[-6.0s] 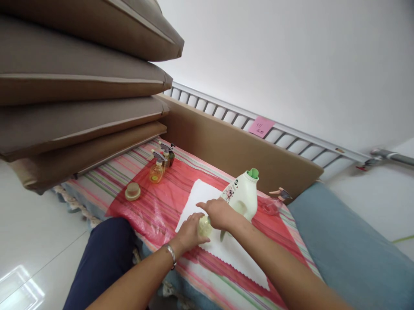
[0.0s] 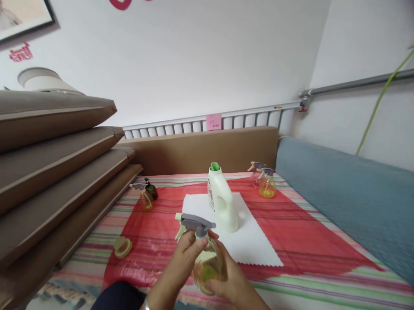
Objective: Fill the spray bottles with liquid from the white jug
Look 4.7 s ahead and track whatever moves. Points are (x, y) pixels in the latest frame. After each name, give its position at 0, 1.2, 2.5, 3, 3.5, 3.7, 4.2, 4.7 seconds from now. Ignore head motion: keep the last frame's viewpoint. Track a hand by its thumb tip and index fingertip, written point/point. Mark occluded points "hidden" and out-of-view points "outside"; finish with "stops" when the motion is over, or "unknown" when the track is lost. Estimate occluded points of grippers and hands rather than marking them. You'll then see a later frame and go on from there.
white jug with green spout: (222, 200) (222, 200) (222, 200) (222, 200) (219, 200) (219, 201) (247, 247) (241, 245)
yellow translucent spray bottle body: (210, 268) (199, 275) (203, 235) (197, 239) (193, 238) (190, 237) (192, 244) (191, 248)
grey trigger spray head with tube: (196, 224) (187, 227) (169, 212) (181, 222) (178, 226) (177, 225) (179, 226) (181, 225)
left hand: (207, 236)/(212, 232) (197, 239)/(196, 231) (182, 213)/(183, 214) (195, 225)/(194, 221) (196, 232)/(194, 225) (196, 232)/(193, 225) (198, 233)/(195, 225) (199, 234)/(197, 226)
right hand: (204, 280)/(205, 235) (199, 286)/(200, 246) (202, 243)/(209, 222) (200, 254)/(200, 230) (221, 200)/(226, 199) (219, 197)/(225, 200) (250, 232)/(254, 230) (242, 235)/(243, 226)

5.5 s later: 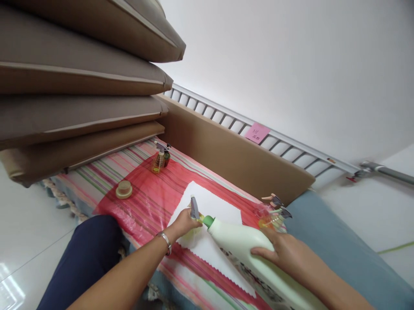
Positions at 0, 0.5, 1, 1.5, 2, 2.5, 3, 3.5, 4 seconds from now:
white jug with green spout: (259, 261) (263, 261) (265, 260) (267, 261) (268, 262) (268, 263) (264, 267) (253, 238) (242, 210)
yellow translucent spray bottle body: (190, 232) (191, 233) (191, 232) (190, 232) (189, 231) (190, 231) (188, 231) (192, 226) (195, 225)
right hand: (254, 247)/(259, 242) (254, 242)/(262, 239) (254, 239)/(261, 237) (252, 239)/(260, 235) (252, 240)/(260, 235) (252, 240)/(259, 235) (252, 242)/(259, 239) (271, 232)/(269, 241) (241, 212)/(241, 216)

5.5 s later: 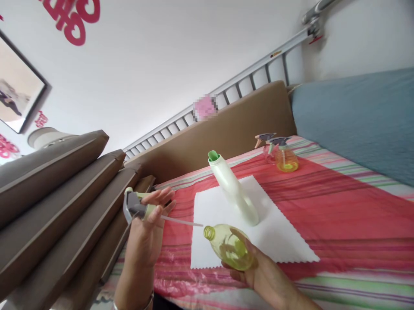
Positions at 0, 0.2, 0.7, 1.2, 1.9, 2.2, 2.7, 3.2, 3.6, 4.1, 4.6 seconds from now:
yellow translucent spray bottle body: (232, 246) (234, 243) (233, 244) (231, 251) (233, 260) (227, 260) (209, 249) (209, 247) stops
grey trigger spray head with tube: (135, 207) (146, 210) (137, 209) (182, 219) (194, 224) (199, 241) (194, 228) (200, 227) (200, 227) stops
left hand: (160, 206)/(157, 193) (171, 209)/(167, 197) (162, 208)/(159, 197) (203, 225)/(201, 215) (219, 243)/(217, 235) (221, 239)/(217, 241) (207, 228)/(205, 231) unknown
right hand: (244, 238)/(232, 231) (245, 236)/(234, 231) (245, 234)/(233, 231) (243, 238)/(226, 235) (241, 240)/(220, 253) (235, 235)/(213, 249) (210, 243)/(212, 235) (198, 239)/(198, 230) (197, 239)/(199, 231) (199, 239)/(202, 227) (197, 237)/(201, 228)

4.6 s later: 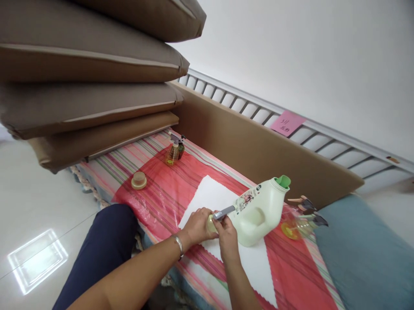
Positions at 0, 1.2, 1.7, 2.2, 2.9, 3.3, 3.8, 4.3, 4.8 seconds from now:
right hand: (214, 217)/(215, 210) (217, 219)/(220, 214) (216, 219)/(219, 216) (213, 217)/(217, 216) (218, 219)/(219, 212) (216, 218)/(218, 213) (218, 219)/(219, 211) (217, 215)/(219, 213) (242, 221)/(245, 214)

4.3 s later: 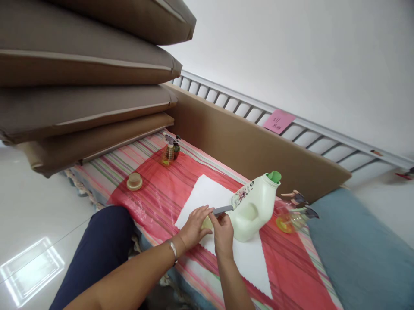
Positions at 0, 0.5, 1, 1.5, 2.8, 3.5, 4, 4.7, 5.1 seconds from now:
grey trigger spray head with tube: (222, 210) (222, 210) (222, 203) (220, 206) (214, 206) stops
left hand: (211, 232)/(213, 209) (211, 232)/(214, 211) (211, 233)/(213, 208) (211, 234)/(208, 204) (219, 220)/(211, 209) (216, 223)/(215, 211) (218, 222)/(214, 209) stops
right hand: (211, 212)/(214, 210) (234, 215)/(238, 209) (221, 206)/(222, 193) (222, 209)/(220, 198) (218, 212)/(219, 215) stops

